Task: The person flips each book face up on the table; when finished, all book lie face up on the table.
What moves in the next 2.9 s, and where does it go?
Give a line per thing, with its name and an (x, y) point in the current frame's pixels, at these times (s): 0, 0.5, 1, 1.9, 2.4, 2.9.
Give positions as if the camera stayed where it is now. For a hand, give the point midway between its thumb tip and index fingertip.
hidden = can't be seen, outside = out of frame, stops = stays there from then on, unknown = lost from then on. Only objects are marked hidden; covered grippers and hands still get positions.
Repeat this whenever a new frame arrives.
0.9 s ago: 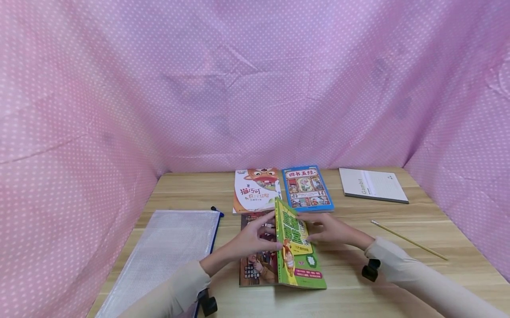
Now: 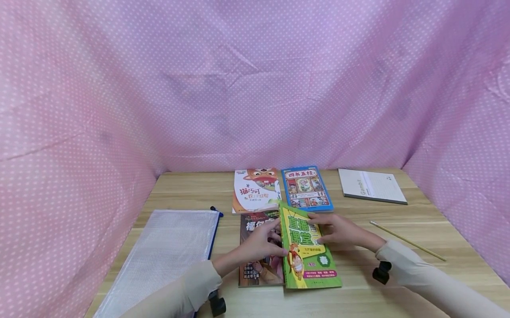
green book with cartoon cover: (308, 247) (315, 249) (322, 250) stops
left hand: (286, 236) (294, 239) (301, 242) (300, 246) (303, 244) (303, 241)
right hand: (311, 234) (319, 235) (326, 235) (330, 235) stops

